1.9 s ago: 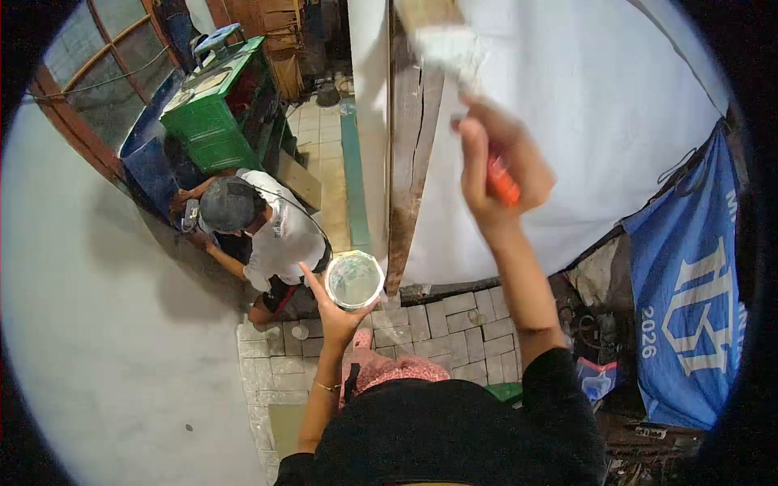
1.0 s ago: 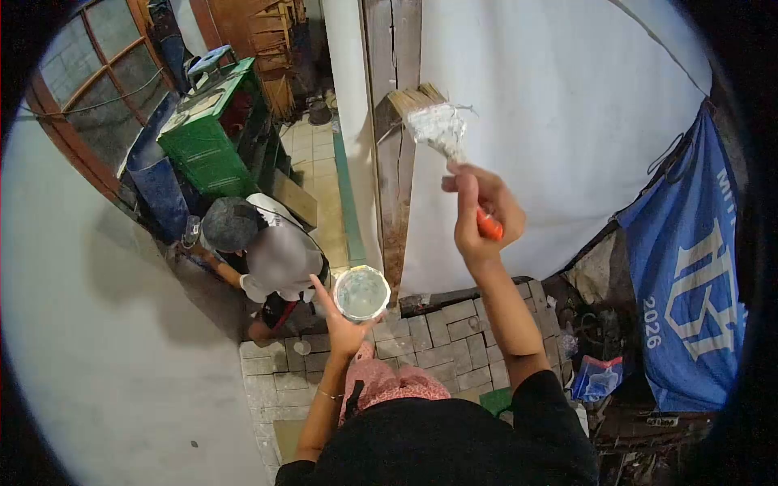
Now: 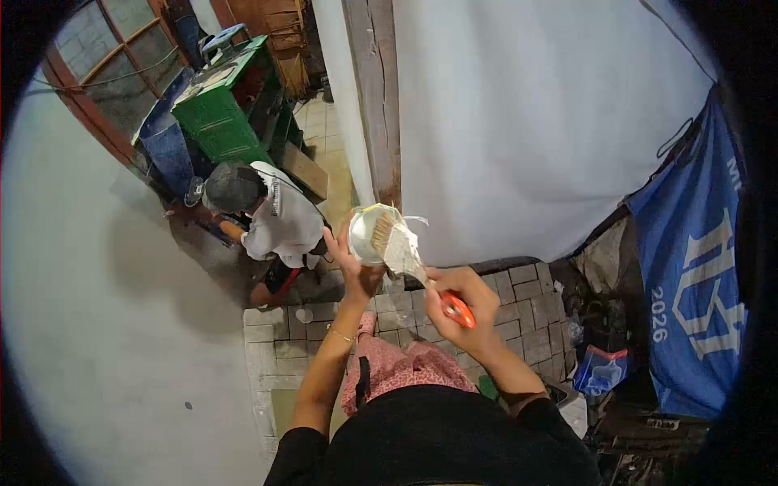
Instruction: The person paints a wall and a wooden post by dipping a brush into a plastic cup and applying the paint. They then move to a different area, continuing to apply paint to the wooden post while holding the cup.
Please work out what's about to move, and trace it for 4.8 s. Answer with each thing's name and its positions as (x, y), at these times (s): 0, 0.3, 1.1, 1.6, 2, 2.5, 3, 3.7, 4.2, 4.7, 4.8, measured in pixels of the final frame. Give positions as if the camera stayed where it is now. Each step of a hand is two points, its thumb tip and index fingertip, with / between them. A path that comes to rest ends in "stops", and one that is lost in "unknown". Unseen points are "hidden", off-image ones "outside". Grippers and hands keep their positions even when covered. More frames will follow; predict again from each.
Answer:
paintbrush with orange handle tip: (406, 256) (404, 249) (417, 252) (402, 119) (400, 212) (392, 23) (404, 213) (407, 133) (407, 183) (401, 180) (404, 210)
plastic paint cup: (374, 234) (398, 245) (385, 224) (357, 220) (339, 230) (348, 238) (336, 246) (343, 245) (342, 249) stops
left hand: (397, 250)/(324, 227) (401, 255)/(348, 243) (396, 238)/(352, 206) (373, 236)/(319, 204) (356, 247)/(300, 216) (365, 256)/(306, 225) (354, 262)/(297, 235) (362, 261)/(303, 234) (361, 264)/(301, 238) stops
right hand: (428, 293)/(437, 287) (408, 265)/(420, 260) (444, 286)/(444, 273) (406, 175)/(415, 143) (401, 241)/(407, 222) (416, 61)/(420, 42) (410, 236)/(412, 221) (414, 175)/(417, 155) (414, 206)/(414, 192) (402, 217)/(406, 197) (405, 241)/(407, 224)

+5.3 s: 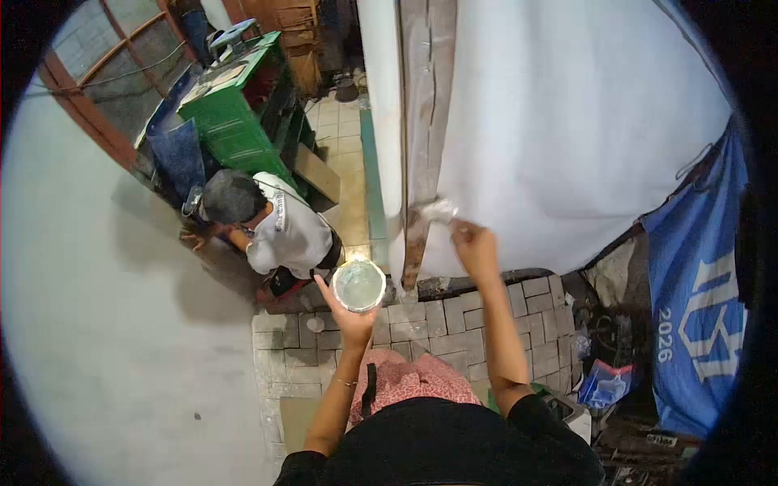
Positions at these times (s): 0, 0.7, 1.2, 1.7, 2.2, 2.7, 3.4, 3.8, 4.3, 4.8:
paintbrush with orange handle tip: (440, 211) (422, 243) (441, 267) (432, 303) (451, 264) (422, 159) (440, 102) outside (411, 243) (454, 16)
plastic paint cup: (359, 286) (365, 286) (387, 276) (407, 285) (393, 295) (377, 302) (364, 304) (366, 304) (352, 316) (354, 321)
left hand: (379, 298)/(313, 276) (388, 299)/(319, 276) (404, 292)/(345, 256) (419, 305)/(366, 261) (405, 309)/(348, 276) (394, 316)/(331, 284) (385, 319)/(314, 288) (390, 318)/(317, 287) (373, 328)/(305, 304) (379, 334)/(307, 309)
right hand: (456, 233)/(457, 221) (431, 275)/(432, 253) (474, 311)/(468, 288) (455, 336)/(453, 319) (474, 310)/(473, 281) (423, 219)/(425, 184) (471, 122)/(471, 124) (427, 8)/outside (414, 267)/(418, 251) (508, 34)/(510, 22)

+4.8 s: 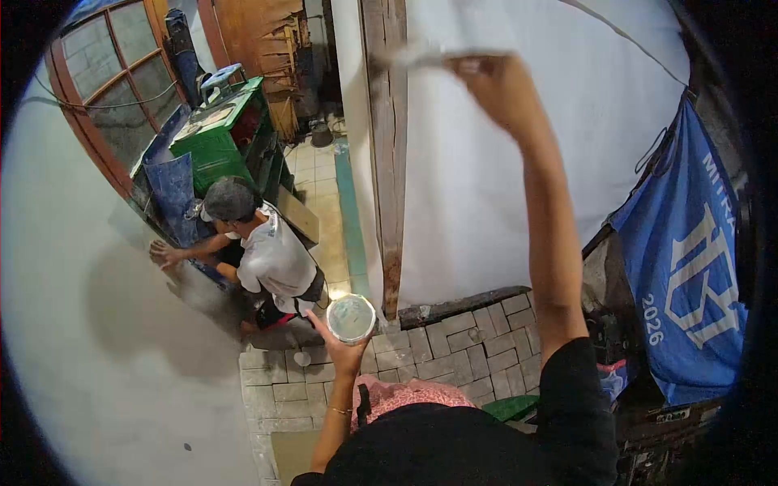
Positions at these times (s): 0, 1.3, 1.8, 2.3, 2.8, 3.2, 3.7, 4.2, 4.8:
paintbrush with orange handle tip: (419, 57) (461, 337) (441, 307) (397, 237) (411, 296) (397, 236) (399, 277) (408, 251) (400, 278)
plastic paint cup: (350, 318) (350, 321) (360, 336) (363, 338) (332, 350) (350, 334) (347, 327) (345, 344) (325, 305)
left hand: (374, 329)/(306, 310) (371, 331)/(306, 314) (380, 347)/(319, 325) (386, 347)/(321, 326) (352, 359)/(293, 343) (372, 344)/(311, 325) (373, 334)/(303, 322) (371, 350)/(303, 340) (348, 311)/(285, 297)
right hand: (452, 65)/(454, 57) (460, 342)/(464, 339) (455, 329)/(453, 320) (401, 271)/(402, 252) (414, 306)/(415, 300) (402, 266)/(404, 250) (404, 294)/(405, 281) (414, 280)/(415, 268) (405, 299)/(405, 291)

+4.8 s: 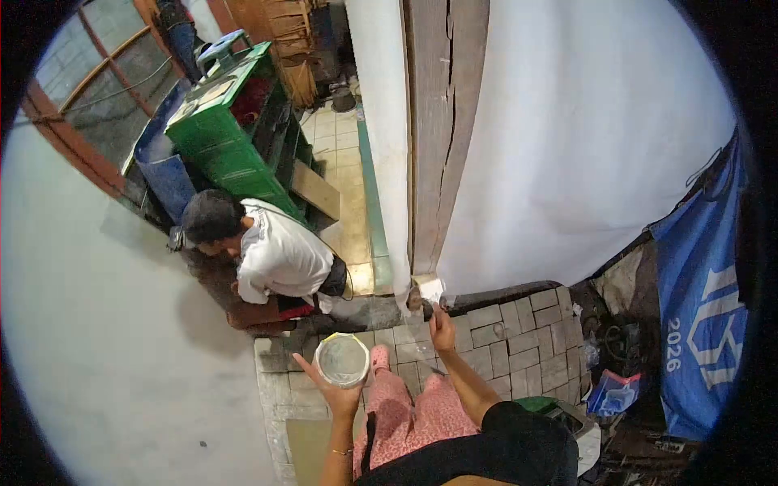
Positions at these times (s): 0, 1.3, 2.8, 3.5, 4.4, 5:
paintbrush with orange handle tip: (430, 290) (472, 238) (519, 178) (447, 264) (465, 123) (452, 221)
plastic paint cup: (342, 361) (383, 379) (377, 384) (376, 394) (358, 400) (380, 407)
left hand: (369, 366)/(293, 353) (412, 387)/(331, 370) (404, 394)/(326, 375) (405, 404)/(324, 385) (388, 406)/(308, 394) (408, 417)/(326, 399)
right hand: (435, 316)/(435, 306) (486, 286)/(488, 266) (525, 245)/(527, 225) (460, 278)/(464, 270) (481, 205)/(489, 181) (483, 231)/(482, 217)

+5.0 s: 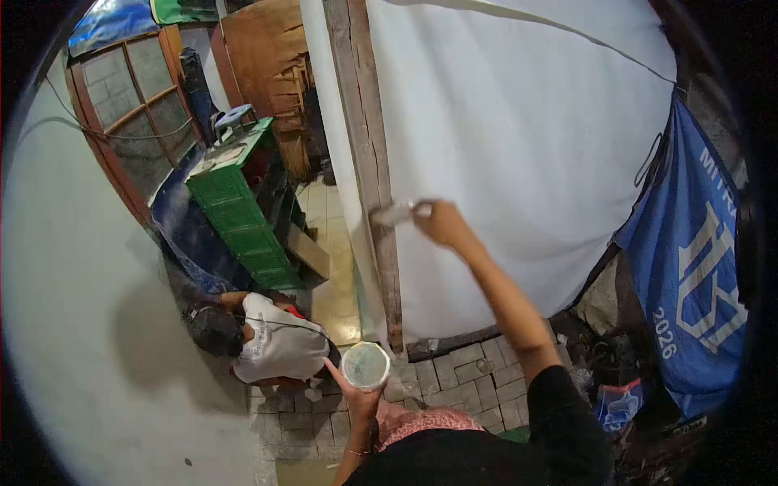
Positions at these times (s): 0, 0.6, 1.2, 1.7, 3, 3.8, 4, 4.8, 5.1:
paintbrush with orange handle tip: (397, 214) (373, 53) (416, 208) hidden hidden (418, 308) (406, 246) (381, 103) (399, 276)
plastic paint cup: (365, 366) (355, 364) (378, 372) (354, 361) (302, 357) (366, 366) (360, 367) (354, 333) (355, 358)
left hand: (388, 376)/(321, 359) (380, 372)/(317, 353) (400, 381)/(340, 358) (380, 369)/(317, 350) (327, 351)/(265, 352) (390, 375)/(325, 358) (384, 376)/(321, 359) (378, 342)/(317, 325) (380, 365)/(320, 351)
right hand: (415, 216)/(416, 212) (387, 89)/(391, 77) (432, 219)/(431, 212) outside outside (423, 306)/(426, 303) (420, 254)/(422, 250) (391, 149)/(394, 141) (407, 301)/(409, 296)

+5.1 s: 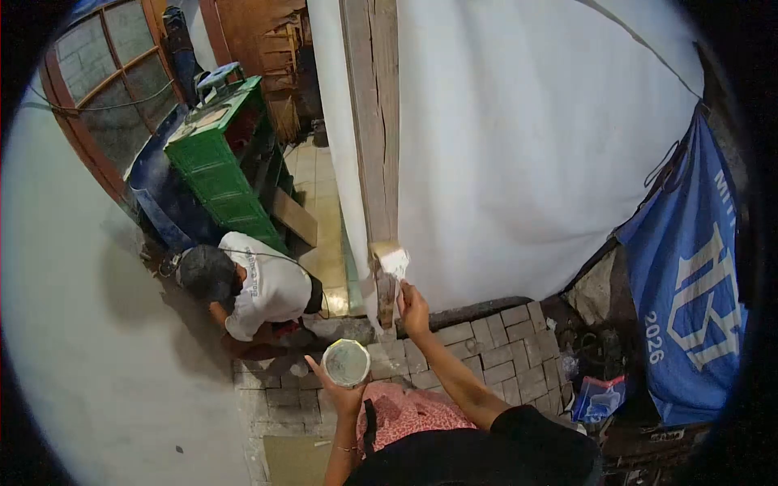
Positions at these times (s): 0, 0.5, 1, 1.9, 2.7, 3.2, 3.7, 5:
paintbrush with orange handle tip: (395, 264) (403, 259) (402, 258) (395, 322) (408, 291) (395, 325) (407, 300) (402, 323)
plastic paint cup: (345, 363) (340, 371) (343, 343) (349, 313) (351, 317) (348, 319) (357, 306) (361, 307)
left hand: (372, 370)/(307, 355) (365, 380)/(299, 364) (370, 351)/(302, 332) (360, 315)/(330, 314) (363, 319)/(332, 318) (359, 320)/(329, 320) (368, 309)/(339, 306) (372, 310)/(343, 305)
right hand: (403, 293)/(405, 287) (415, 274)/(421, 267) (406, 290)/(409, 276) (398, 339)/(400, 330) (409, 314)/(411, 304) (397, 338)/(399, 331) (416, 316)/(416, 309) (408, 332)/(409, 323)

